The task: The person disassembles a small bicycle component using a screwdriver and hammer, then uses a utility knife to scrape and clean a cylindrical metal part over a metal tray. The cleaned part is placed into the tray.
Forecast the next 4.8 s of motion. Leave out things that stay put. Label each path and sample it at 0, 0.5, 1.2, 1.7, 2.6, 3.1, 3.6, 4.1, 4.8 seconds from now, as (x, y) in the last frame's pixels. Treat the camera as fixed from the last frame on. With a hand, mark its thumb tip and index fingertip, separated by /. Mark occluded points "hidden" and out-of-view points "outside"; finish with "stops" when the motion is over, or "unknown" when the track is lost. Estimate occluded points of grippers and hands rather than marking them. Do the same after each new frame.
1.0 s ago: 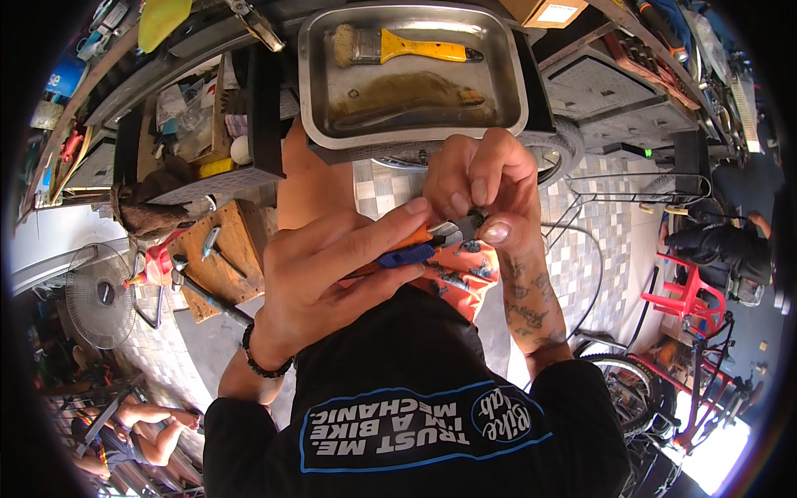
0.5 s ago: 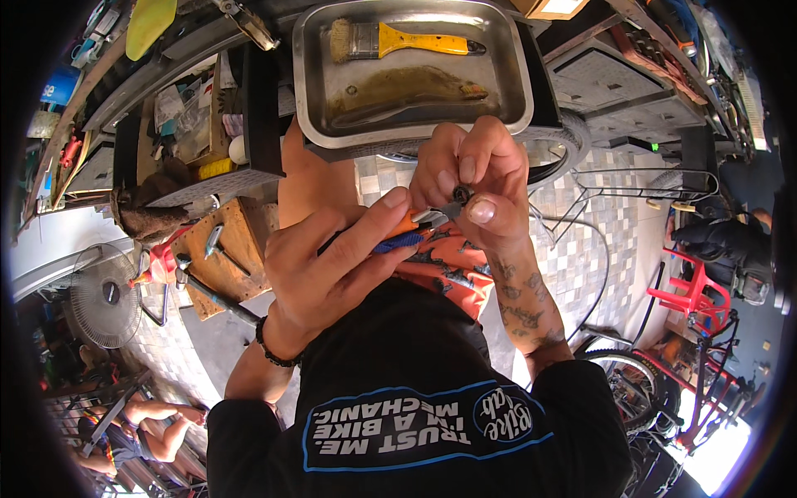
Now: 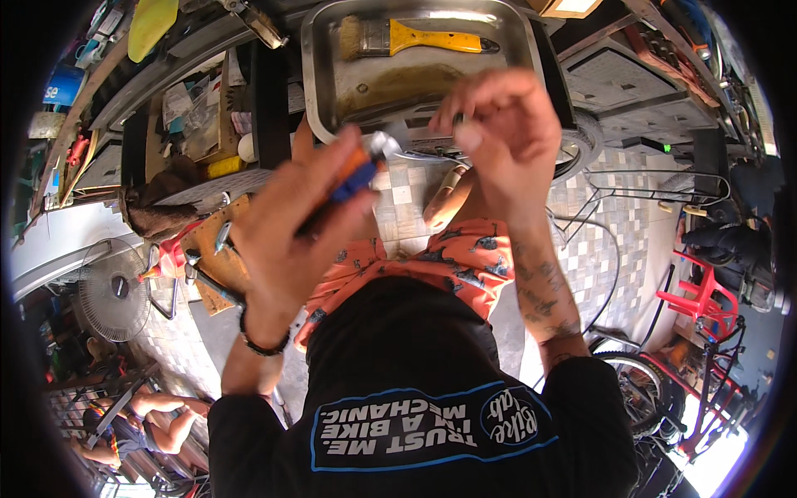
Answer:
orange and blue utility knife: (354, 176) (310, 104) outside outside stops
small cylindrical metal part: (460, 121) (374, 84) (467, 51) (511, 55) (506, 69) (489, 63) (486, 67) (465, 63) (476, 73)
thin grimy cleaning strip: (419, 104) (419, 104) (419, 104) (419, 104) (439, 65) (452, 44) (442, 55) (433, 54) (421, 66)
left hand: (368, 197)/(350, 129) (312, 120)/(314, 86) outside outside (388, 60)/(394, 52) (382, 38)/(394, 29) (382, 54)/(393, 44) (368, 52)/(381, 41) (343, 78)/(357, 66)
right hand: (441, 135)/(468, 95) (385, 96)/(363, 71) (481, 57)/(466, 41) (525, 61)/(509, 45) (509, 84)/(504, 62) (493, 78)/(487, 57) (483, 80)/(479, 60) (468, 77)/(467, 60) (478, 89)/(466, 66)

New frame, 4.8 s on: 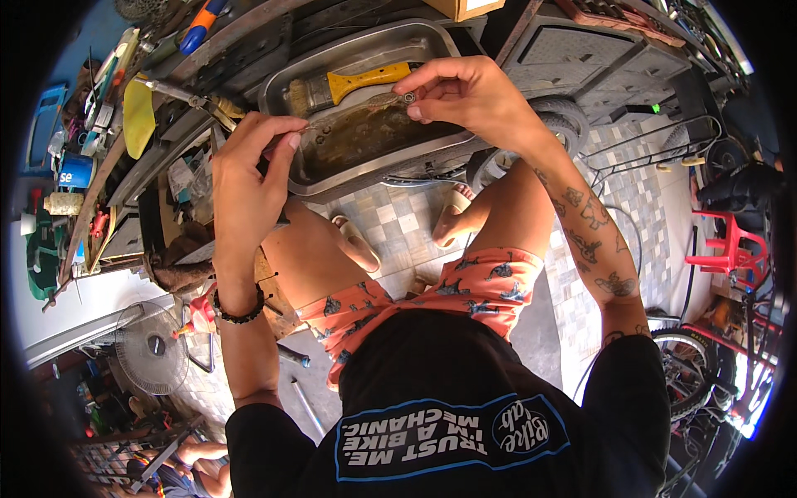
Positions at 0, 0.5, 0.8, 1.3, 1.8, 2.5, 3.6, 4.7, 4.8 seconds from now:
thin grimy cleaning strip: (356, 108) (364, 108) (371, 104) (377, 105) (368, 104) (365, 104) (368, 108) stops
left hand: (297, 138)/(304, 124) (313, 130)/(321, 115) (308, 128)/(317, 115) (315, 126)/(323, 113) (316, 131)/(324, 118) (304, 134)/(313, 119) (314, 135)/(322, 120) (322, 134)/(329, 119) (323, 133)/(331, 118)
right hand: (413, 112)/(398, 95) (404, 112)/(396, 98) (409, 107)/(403, 92) (406, 111)/(412, 95) (404, 109)/(402, 95) (419, 102)/(405, 84) (428, 110)/(415, 93) (424, 113)/(410, 95) (423, 115)/(407, 97)

